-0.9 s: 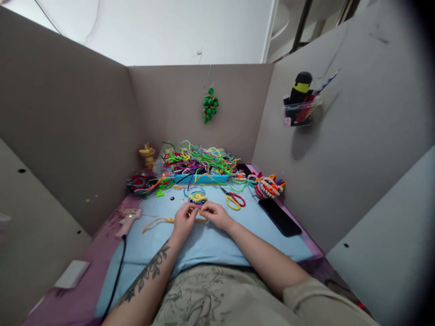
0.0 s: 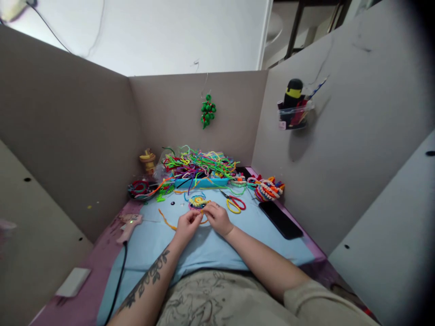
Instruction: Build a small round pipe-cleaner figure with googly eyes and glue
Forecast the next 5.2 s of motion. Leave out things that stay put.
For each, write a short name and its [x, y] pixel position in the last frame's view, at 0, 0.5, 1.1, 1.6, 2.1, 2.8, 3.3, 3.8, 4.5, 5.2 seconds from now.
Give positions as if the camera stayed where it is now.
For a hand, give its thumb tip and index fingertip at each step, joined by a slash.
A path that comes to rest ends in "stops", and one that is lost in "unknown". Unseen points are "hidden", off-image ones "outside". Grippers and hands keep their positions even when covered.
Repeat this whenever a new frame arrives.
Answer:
left hand: [202, 216]/[202, 218] [201, 217]/[203, 214] [201, 216]/[204, 216] [199, 214]/[201, 214] [200, 216]/[203, 216] [200, 213]/[201, 217] [200, 213]/[200, 218] [201, 215]/[202, 217] [199, 215]/[197, 208] [199, 218]/[196, 208]

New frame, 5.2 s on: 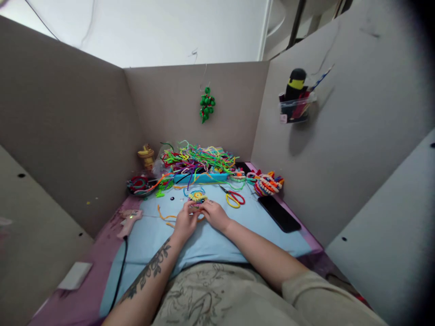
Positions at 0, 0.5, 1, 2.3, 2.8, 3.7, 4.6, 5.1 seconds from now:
left hand: [198, 213]/[195, 203] [199, 213]/[194, 201] [198, 212]/[195, 205] [196, 210]/[198, 208] [199, 211]/[202, 210] [201, 212]/[203, 210] [200, 211]/[200, 211] [199, 213]/[198, 212]

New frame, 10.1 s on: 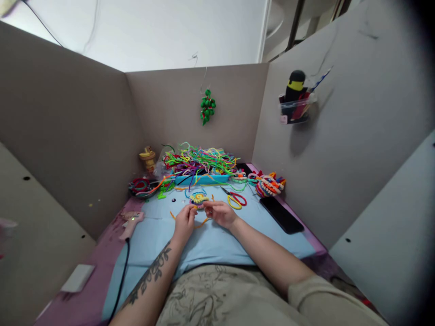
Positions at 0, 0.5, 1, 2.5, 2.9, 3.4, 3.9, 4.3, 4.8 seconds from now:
right hand: [213, 209]/[205, 204] [216, 208]/[208, 204] [215, 204]/[216, 210] [205, 214]/[200, 209] [204, 212]/[201, 212] [206, 210]/[204, 212] [203, 208]/[205, 213] [203, 211]/[197, 208] [204, 212]/[199, 212]

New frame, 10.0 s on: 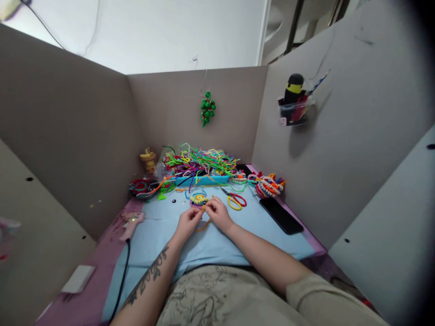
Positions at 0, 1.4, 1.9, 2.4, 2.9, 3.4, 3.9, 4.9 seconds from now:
right hand: [205, 207]/[205, 208] [203, 212]/[201, 213] [203, 211]/[200, 212] [202, 214]/[199, 213] [204, 213]/[198, 208] [204, 214]/[200, 212] [205, 211]/[203, 212] [202, 219]/[204, 215]

